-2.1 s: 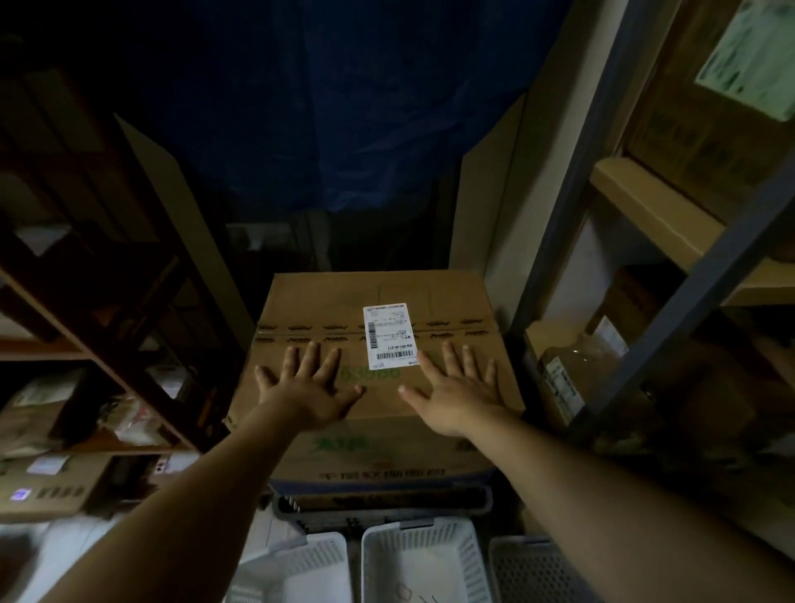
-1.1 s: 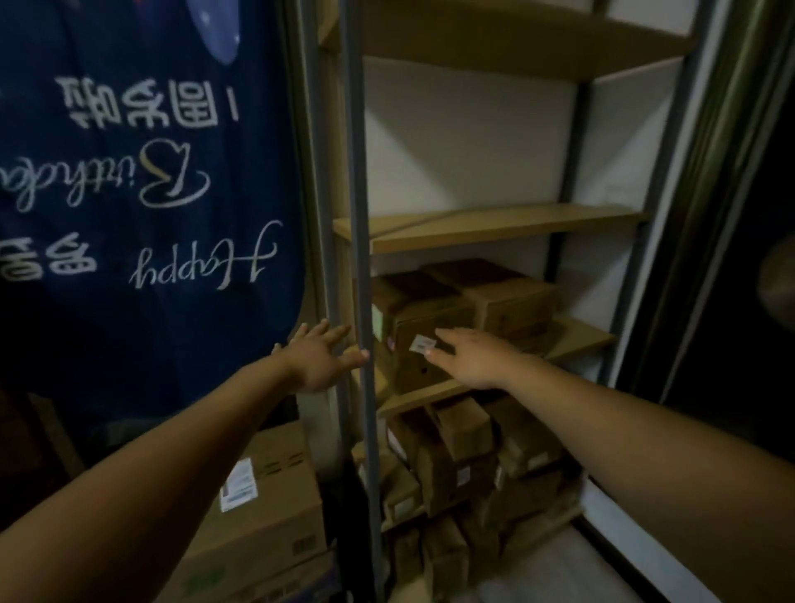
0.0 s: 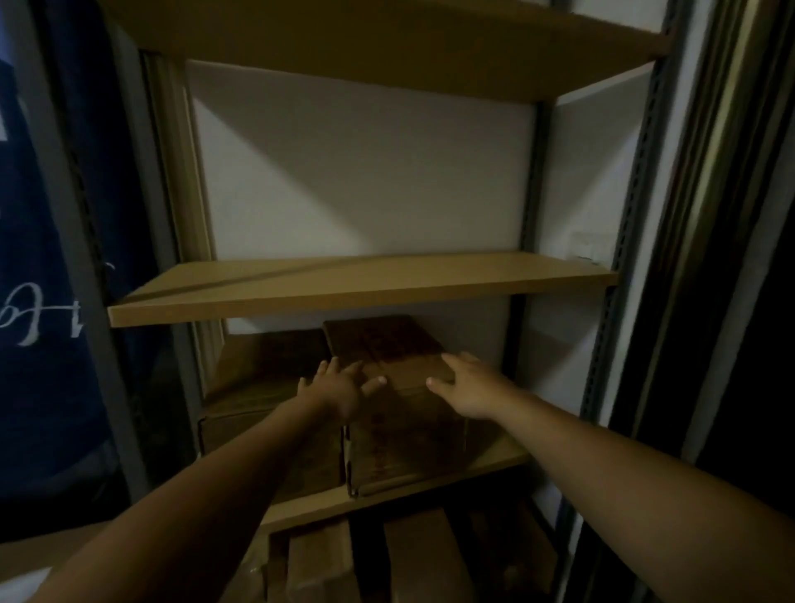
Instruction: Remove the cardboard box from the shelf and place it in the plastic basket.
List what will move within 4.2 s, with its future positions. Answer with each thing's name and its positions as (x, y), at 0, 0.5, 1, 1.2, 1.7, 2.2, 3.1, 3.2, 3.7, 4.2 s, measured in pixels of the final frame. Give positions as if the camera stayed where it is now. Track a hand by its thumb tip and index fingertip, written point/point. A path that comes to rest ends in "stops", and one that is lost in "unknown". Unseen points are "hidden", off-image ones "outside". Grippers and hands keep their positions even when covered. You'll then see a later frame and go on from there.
cardboard fruit box with red print and white label: (397, 400) (402, 390) (436, 427) (452, 463) (506, 509) (653, 375) outside (775, 160) outside (757, 153)
left hand: (385, 376)/(362, 358) (389, 376)/(357, 369) (426, 441)/(376, 411) (440, 487)/(376, 470) (516, 572)/(442, 561) (706, 532)/(558, 464) (697, 322)/(636, 387) (585, 360)/(597, 412) outside/(436, 344) (640, 415)/(461, 355)
right hand: (423, 373)/(443, 350) (425, 376)/(438, 354) (469, 439)/(486, 396) (497, 494)/(532, 431) (601, 562)/(594, 499) (785, 498)/(750, 391) outside outside outside outside

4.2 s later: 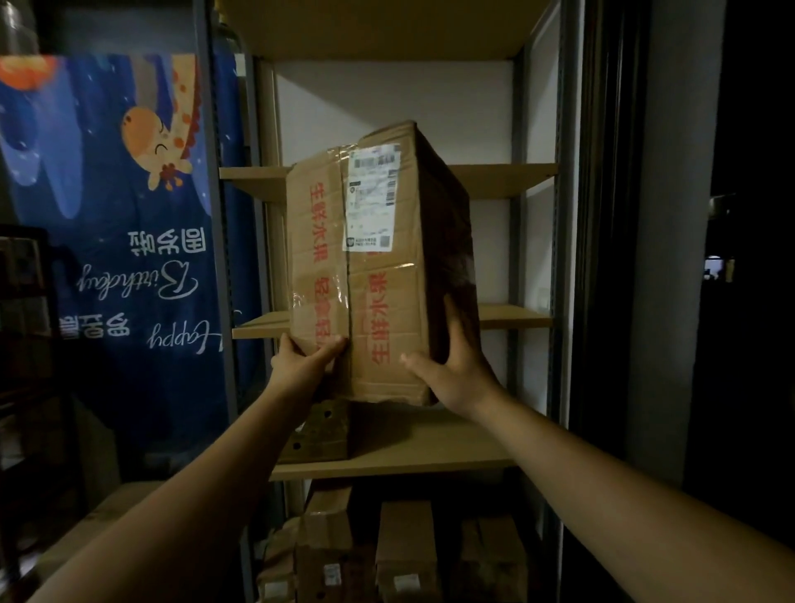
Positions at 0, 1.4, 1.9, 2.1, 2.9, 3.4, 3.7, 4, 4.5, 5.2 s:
cardboard fruit box with red print and white label: (379, 267) (385, 334) (336, 420) (245, 506) outside outside outside outside outside outside
left hand: (343, 340)/(315, 329) (329, 394)/(307, 322) (290, 447)/(243, 413) (194, 544)/(155, 498) outside outside outside outside outside outside
right hand: (392, 351)/(437, 288) (447, 379)/(466, 320) (383, 439)/(403, 408) (303, 511)/(319, 478) outside/(93, 571) outside/(70, 565) outside outside outside outside

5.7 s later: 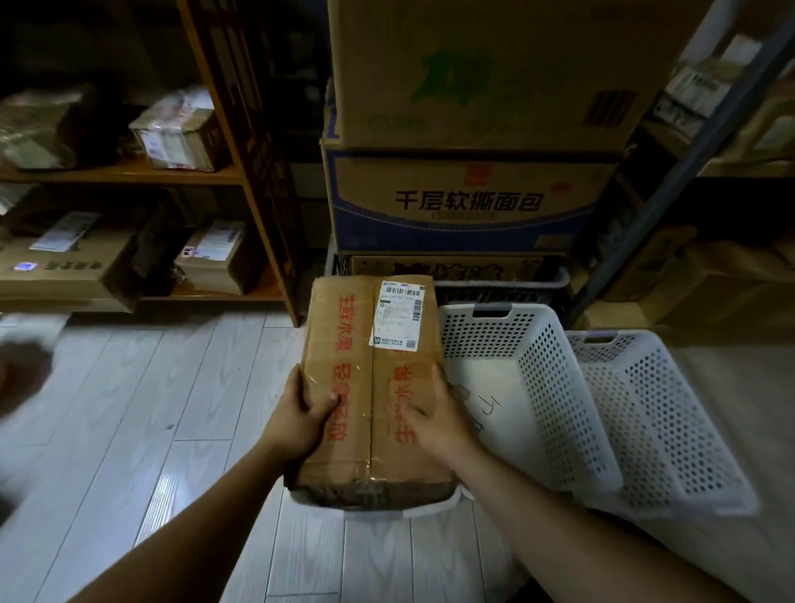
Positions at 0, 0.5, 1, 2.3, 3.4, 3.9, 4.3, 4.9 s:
left hand: (341, 391)/(317, 363) (360, 402)/(336, 357) (348, 372)/(320, 326) unknown
right hand: (397, 400)/(420, 355) (391, 407)/(408, 366) (427, 351)/(449, 318) unknown

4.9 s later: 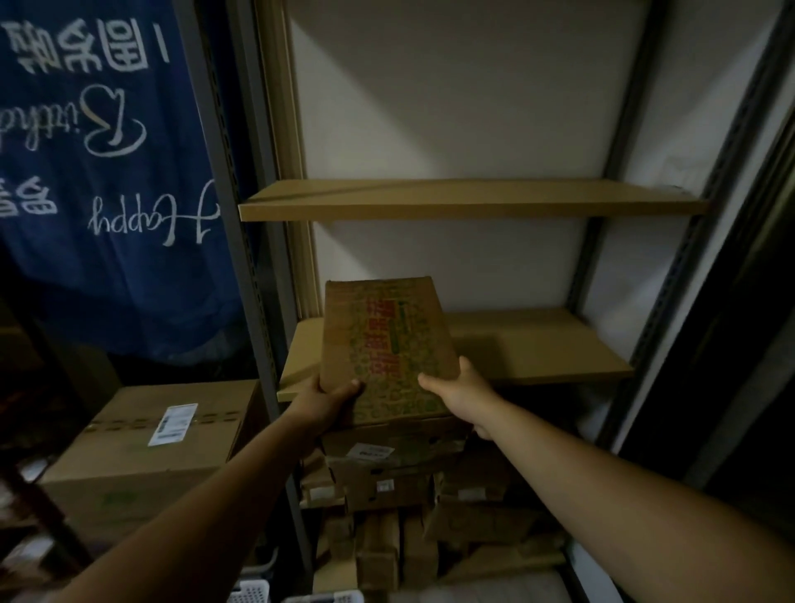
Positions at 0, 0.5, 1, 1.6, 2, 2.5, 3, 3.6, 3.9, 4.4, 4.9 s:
cardboard box with green print and green label: (388, 367) (466, 324) (535, 169) (578, 19) (556, 20) (527, 66) (526, 57) (552, 86) (633, 27) (487, 242) (102, 526)
left hand: (361, 378)/(342, 375) (436, 392)/(393, 355) (467, 286)/(396, 217) (298, 150)/(371, 134) (318, 150)/(384, 236) (353, 205)/(328, 233) (426, 216)/(332, 188) (404, 236)/(348, 119) (395, 237)/(346, 76) (352, 402)/(281, 253) outside
right hand: (420, 369)/(460, 355) (506, 369)/(542, 325) (580, 274)/(637, 202) (648, 176)/(729, 78) (679, 150)/(724, 59) (636, 212)/(705, 67) (588, 209)/(609, 98) (667, 195)/(655, 114) (744, 183)/(781, 61) (590, 310)/(586, 256) (206, 561)/(277, 456)

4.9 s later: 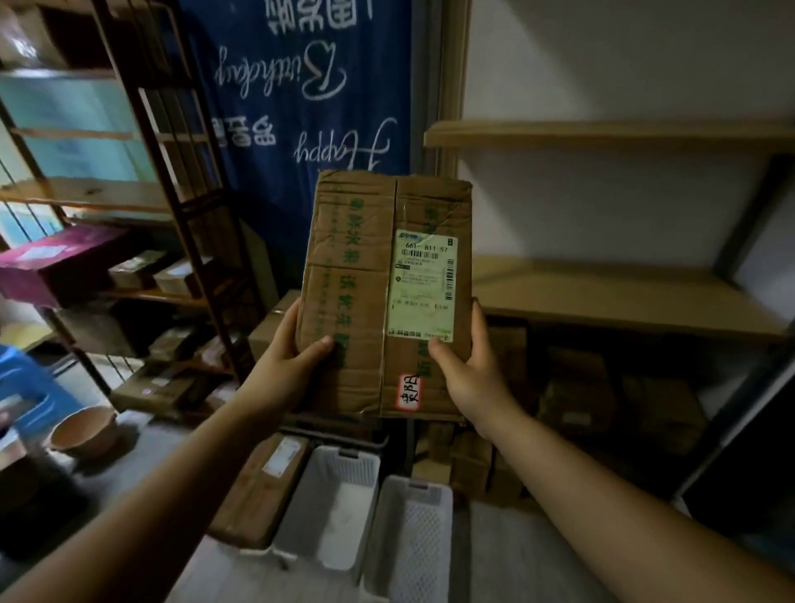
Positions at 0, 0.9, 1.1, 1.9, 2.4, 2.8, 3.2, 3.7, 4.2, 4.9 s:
cardboard box with green print and green label: (385, 296) (302, 395) (302, 423) (323, 496) (326, 510) stops
left hand: (332, 335)/(316, 290) (262, 398)/(261, 379) (263, 422)/(265, 408) (299, 499)/(291, 478) (304, 514)/(297, 494) (305, 520)/(301, 497) (317, 526)/(317, 505) (287, 469)/(291, 446) (348, 395)/(358, 366) (600, 389)/(589, 355)
right hand: (428, 339)/(465, 296) (315, 411)/(349, 388) (308, 435)/(343, 415) (330, 507)/(355, 488) (334, 522)/(353, 501) (335, 529)/(351, 509) (321, 529)/(336, 510) (319, 464)/(342, 454) (397, 404)/(430, 395) (672, 408)/(706, 398)

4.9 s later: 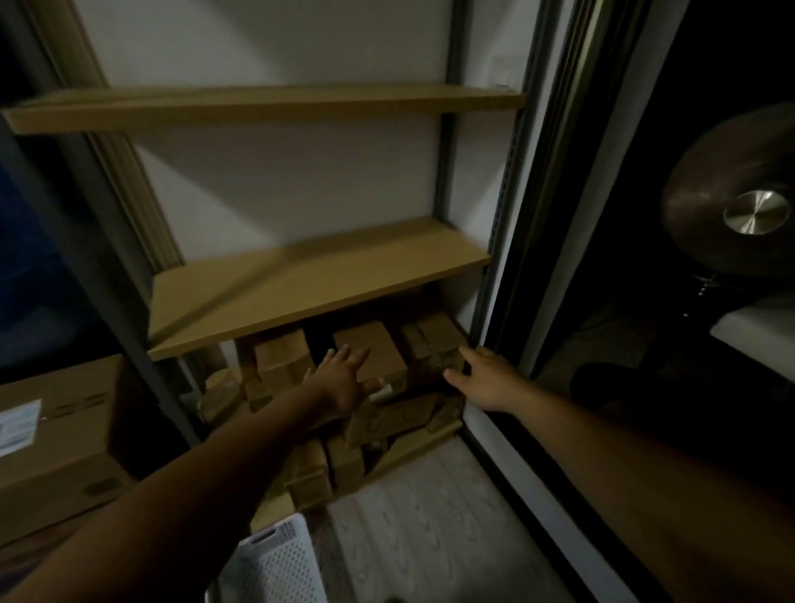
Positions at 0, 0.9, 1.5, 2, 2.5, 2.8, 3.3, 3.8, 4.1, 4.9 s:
plain cardboard box with clear tape: (431, 342) (431, 342) (431, 336) (448, 351) (463, 348) (468, 366) (473, 359) (460, 223) (460, 127) (421, 63)
left hand: (383, 378)/(365, 343) (443, 343)/(420, 324) (430, 351)/(408, 350) (449, 359)/(425, 367) (464, 363)/(432, 366) (468, 385)/(433, 383) (481, 393)/(438, 394) (465, 303)/(409, 278) (458, 244)/(381, 198) (496, 190)/(277, 177)
right hand: (441, 367)/(460, 341) (460, 323)/(457, 310) (447, 343)/(451, 329) (470, 352)/(477, 342) (491, 357)/(503, 343) (498, 377)/(509, 359) (522, 374)/(524, 343) (525, 279)/(543, 225) (534, 216)/(558, 151) (579, 137)/(539, 92)

